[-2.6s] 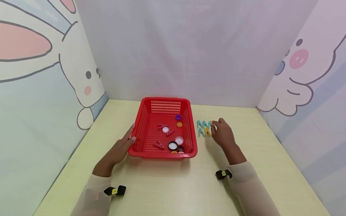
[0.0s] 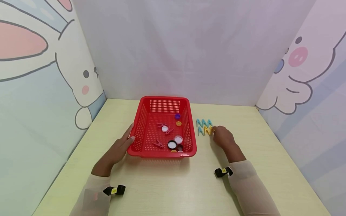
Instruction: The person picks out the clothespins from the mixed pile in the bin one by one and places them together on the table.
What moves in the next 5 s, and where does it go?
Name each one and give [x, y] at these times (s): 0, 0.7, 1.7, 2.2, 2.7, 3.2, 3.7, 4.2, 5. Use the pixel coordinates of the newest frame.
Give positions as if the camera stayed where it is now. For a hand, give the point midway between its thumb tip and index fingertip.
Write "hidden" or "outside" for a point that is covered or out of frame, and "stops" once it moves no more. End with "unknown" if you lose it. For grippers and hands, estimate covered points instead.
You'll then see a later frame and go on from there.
right hand: [214, 133] [216, 131] [207, 121] [190, 124] [174, 134] [165, 146] [161, 151] [160, 155] [160, 152]

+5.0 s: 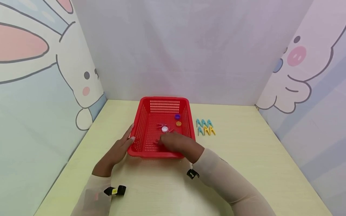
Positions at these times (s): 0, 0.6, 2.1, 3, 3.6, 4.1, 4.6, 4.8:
pink clothespin: [157, 142] [156, 139] [159, 128] [184, 118] [199, 119] [204, 127] [203, 134] [202, 136]
right hand: [159, 152] [156, 148] [157, 136] [182, 120] [198, 122] [201, 129] [200, 139] [200, 141]

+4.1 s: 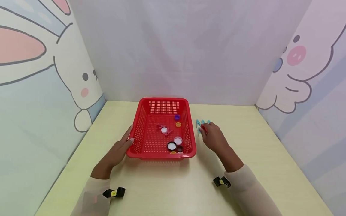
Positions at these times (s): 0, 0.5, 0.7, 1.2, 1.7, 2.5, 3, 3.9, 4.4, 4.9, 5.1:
pink clothespin: [203, 128] [202, 135] [202, 137] [201, 138] [201, 138] [201, 139] [200, 141] [200, 141] hidden hidden hidden
right hand: [201, 130] [200, 140] [200, 142] [199, 143] [200, 144] [199, 145] [201, 144] [193, 130] [180, 135] [177, 135] [175, 136]

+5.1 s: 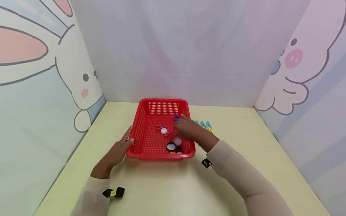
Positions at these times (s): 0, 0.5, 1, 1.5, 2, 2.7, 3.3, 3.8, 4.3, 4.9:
pink clothespin: [169, 133] [169, 133] [169, 133] [168, 133] [168, 131] [167, 132] [168, 130] [168, 120] [179, 112] [192, 115]
right hand: [175, 136] [170, 138] [171, 139] [173, 141] [169, 137] [167, 136] [168, 135] [168, 127] [179, 118] [192, 120]

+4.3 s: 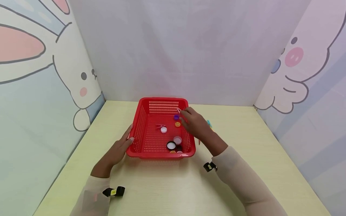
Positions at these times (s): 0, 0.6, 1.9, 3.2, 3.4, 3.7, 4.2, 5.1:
pink clothespin: [180, 111] [192, 114] [209, 132] [208, 138] stops
right hand: [179, 117] [192, 119] [207, 138] [206, 143] stops

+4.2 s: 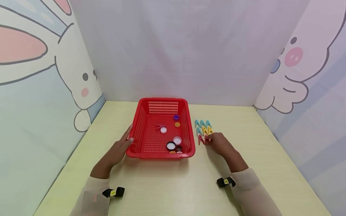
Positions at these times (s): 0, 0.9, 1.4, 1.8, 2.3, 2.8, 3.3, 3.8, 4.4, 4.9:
right hand: [206, 144] [208, 143] [207, 134] [202, 128] [191, 126] [182, 128] [176, 127] [172, 130] [169, 122] [159, 122]

